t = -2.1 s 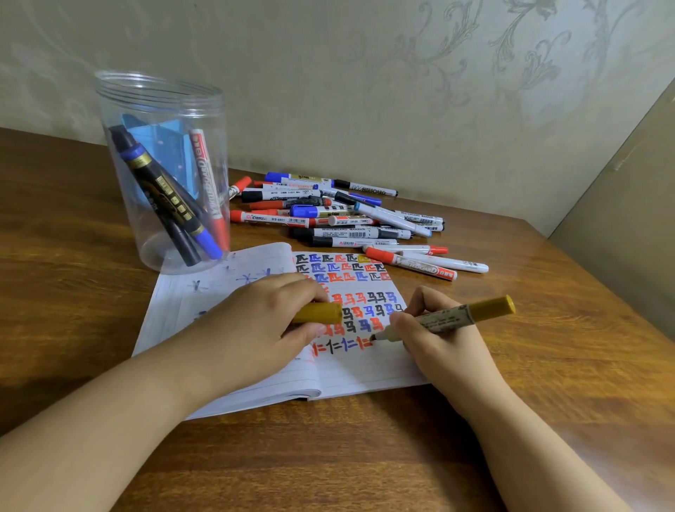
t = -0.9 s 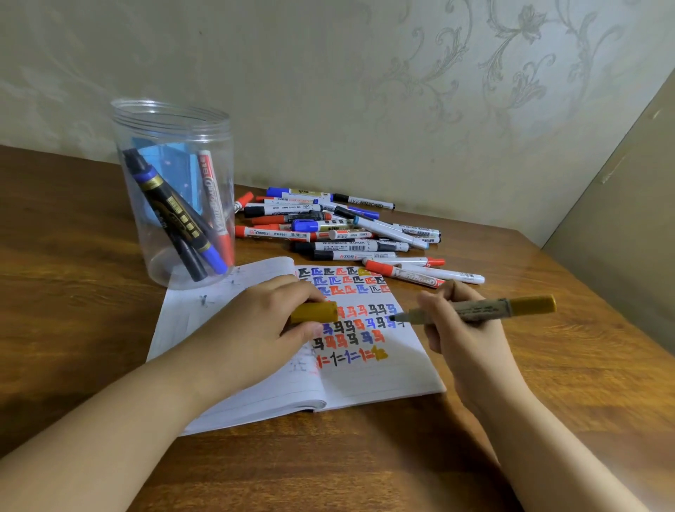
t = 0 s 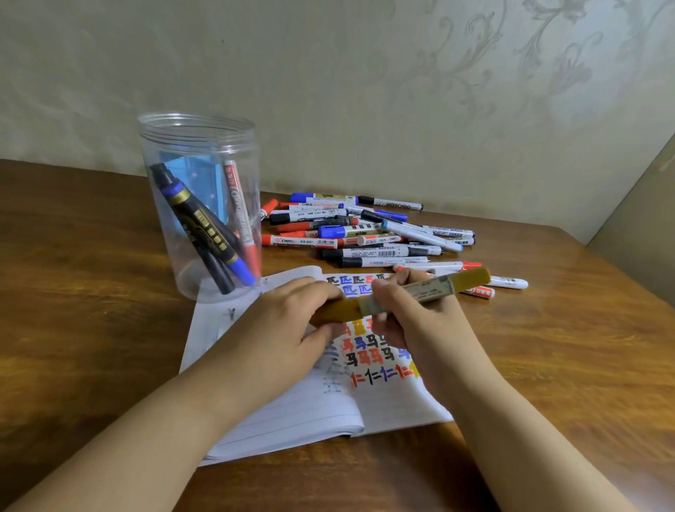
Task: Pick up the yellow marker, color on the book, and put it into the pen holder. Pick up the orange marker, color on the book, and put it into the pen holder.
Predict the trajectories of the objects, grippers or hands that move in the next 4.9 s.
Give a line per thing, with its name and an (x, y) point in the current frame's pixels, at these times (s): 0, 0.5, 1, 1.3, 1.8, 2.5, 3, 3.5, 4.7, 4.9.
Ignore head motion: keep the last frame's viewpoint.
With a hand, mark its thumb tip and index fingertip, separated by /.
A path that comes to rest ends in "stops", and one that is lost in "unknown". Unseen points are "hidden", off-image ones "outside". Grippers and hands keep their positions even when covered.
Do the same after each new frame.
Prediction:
yellow marker: (403, 295) (393, 295) (389, 300) (366, 278) (257, 68) (210, 203) stops
white marker with orange-red cap: (304, 242) (304, 242) (304, 242) (304, 242) (304, 242) (304, 242) (291, 235) (365, 307) (392, 339) (420, 331)
left hand: (347, 319)/(353, 291) (353, 312)/(357, 284) (352, 316)/(355, 282) (328, 284)/(329, 245) (233, 225)/(234, 209) (270, 250)/(268, 234) (270, 249)/(266, 230) (343, 302)/(347, 267) (355, 319)/(345, 335) (353, 313)/(364, 298)
right hand: (371, 283)/(385, 299) (399, 263)/(401, 297) (387, 272)/(391, 301) (414, 255)/(389, 273) (278, 26)/(281, 47) (307, 177)/(302, 171) (288, 229)/(293, 231) (355, 305)/(346, 291) (367, 331)/(354, 293) (403, 324)/(394, 281)

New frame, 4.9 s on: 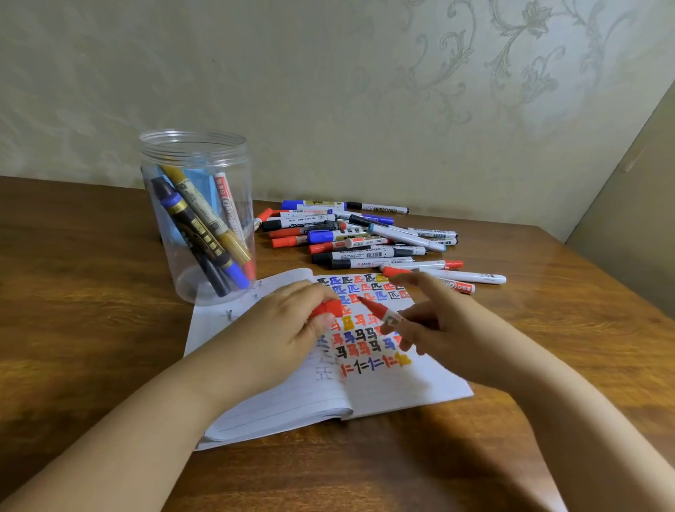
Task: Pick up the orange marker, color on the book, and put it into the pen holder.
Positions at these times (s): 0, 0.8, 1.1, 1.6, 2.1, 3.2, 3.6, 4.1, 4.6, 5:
white marker with orange-red cap: (401, 322) (486, 325) (480, 333) (480, 334) (484, 334) (408, 273) (392, 295) (390, 303) (348, 209) (226, 136)
left hand: (340, 308)/(350, 294) (359, 347)/(368, 323) (358, 352)/(365, 328) (355, 349)/(364, 327) (355, 348)/(364, 326) (324, 295)/(326, 272) (340, 316)/(347, 289) (346, 323)/(352, 309) (257, 250)/(252, 238) (225, 223)/(223, 213)
right hand: (386, 317)/(378, 278) (437, 301)/(435, 333) (419, 328)/(443, 343) (420, 330)/(450, 347) (429, 331)/(454, 346) (370, 263)/(379, 275) (362, 283)/(381, 299) (355, 291)/(379, 312) (396, 185)/(377, 192) (237, 89)/(242, 110)

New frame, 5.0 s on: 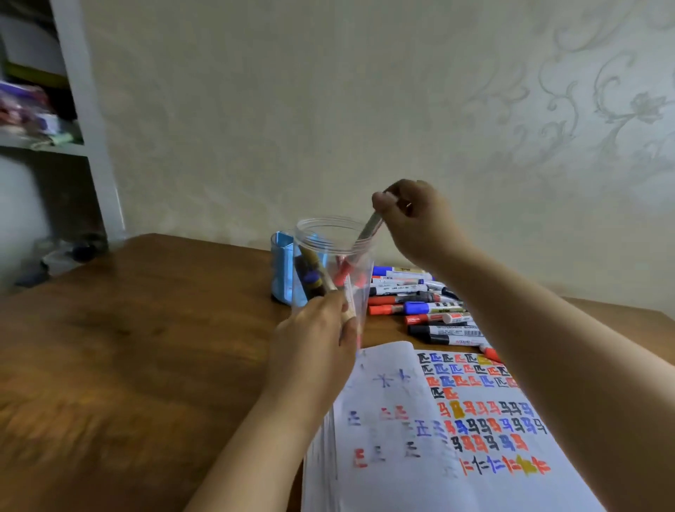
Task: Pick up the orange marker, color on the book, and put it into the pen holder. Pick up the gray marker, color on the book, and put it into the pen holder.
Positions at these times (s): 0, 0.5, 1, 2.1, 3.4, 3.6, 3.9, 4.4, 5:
white marker with orange-red cap: (368, 232) (359, 289) stops
gray marker with black cap: (451, 330) (451, 330) (458, 330) (503, 436) (468, 430) (472, 428) (508, 455) (514, 461) (594, 462)
left hand: (359, 305)/(353, 293) (376, 326)/(371, 316) (410, 359)/(411, 343) (465, 417)/(466, 412) (469, 419)/(472, 406) (470, 423)/(471, 421) (477, 437)/(474, 441) (474, 438)/(471, 464) (480, 422)/(489, 404)
right hand: (376, 193)/(375, 207) (402, 226)/(390, 219) (450, 337)/(442, 320) (462, 433)/(460, 434) (473, 442)/(463, 430) (472, 438)/(459, 417) (464, 449)/(468, 454) (462, 455)/(444, 431) (555, 401)/(542, 388)

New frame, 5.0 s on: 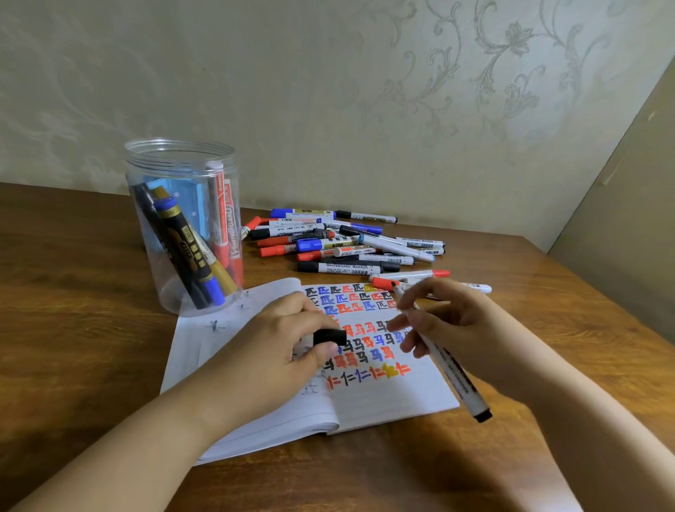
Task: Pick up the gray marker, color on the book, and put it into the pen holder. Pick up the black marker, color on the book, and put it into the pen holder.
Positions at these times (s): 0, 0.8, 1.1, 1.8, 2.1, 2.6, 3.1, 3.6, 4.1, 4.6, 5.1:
gray marker with black cap: (443, 357) (486, 344) (479, 346) (486, 345) (490, 343) (426, 265) (398, 298) (382, 305) (349, 273) (215, 87) (219, 217)
left hand: (342, 337)/(353, 320) (346, 357)/(353, 337) (346, 356)/(354, 337) (344, 357)/(352, 339) (345, 358)/(351, 341) (317, 318)/(328, 304) (314, 315)/(325, 298) (330, 327)/(332, 318) (297, 287)/(300, 268) (218, 240)/(220, 245) (232, 253)/(231, 240)
right hand: (408, 308)/(398, 299) (422, 338)/(443, 356) (419, 340)/(444, 358) (430, 342)/(453, 357) (433, 345)/(457, 358) (359, 262)/(384, 273) (358, 285)/(372, 302) (345, 294)/(371, 315) (378, 249)/(374, 276) (258, 49)/(255, 73) (243, 128)/(237, 129)

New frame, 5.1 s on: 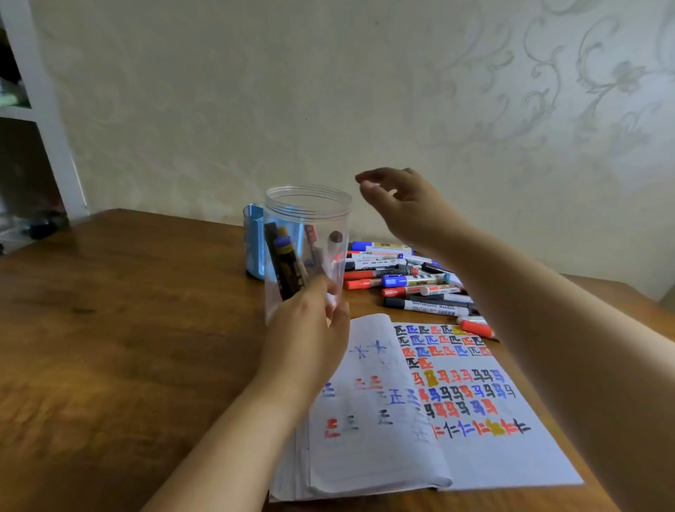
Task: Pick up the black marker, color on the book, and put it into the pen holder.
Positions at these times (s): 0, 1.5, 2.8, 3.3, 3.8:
white marker with black cap: (435, 307) (445, 399) (612, 405) (615, 410) (610, 412)
left hand: (345, 292)/(342, 279) (444, 395)/(446, 388) (467, 407)/(463, 391) (461, 410)/(467, 393) (459, 411)/(467, 394)
right hand: (362, 179)/(352, 178) (442, 423)/(437, 412) (553, 381)/(552, 402) (545, 396)/(571, 418) (542, 401)/(577, 425)

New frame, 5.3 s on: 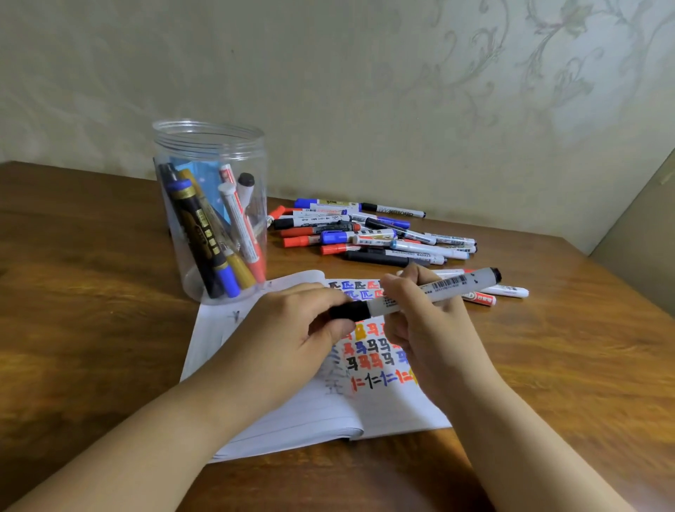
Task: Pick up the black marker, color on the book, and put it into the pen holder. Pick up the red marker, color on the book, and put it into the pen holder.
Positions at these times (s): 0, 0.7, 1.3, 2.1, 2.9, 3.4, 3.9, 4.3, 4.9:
white marker with black cap: (416, 295) (374, 259) (257, 168) (228, 234) stops
white marker with red cap: hidden hidden hidden (370, 222) (378, 246) (375, 319) (368, 344) (381, 343) (494, 323)
left hand: (355, 316)/(367, 299) (309, 268)/(314, 246) (232, 222)/(229, 223) (288, 270)/(288, 261) (310, 279)/(307, 252) (344, 315)/(337, 313) (356, 336)/(349, 362) (354, 325)/(347, 345) (372, 358)/(378, 329)
right hand: (376, 280)/(405, 300) (406, 235)/(398, 253) (243, 104)/(253, 131) (377, 239)/(369, 222) (421, 225)/(423, 225) (387, 313)/(382, 288) (347, 351)/(357, 355) (341, 340)/(341, 284) (461, 338)/(448, 323)

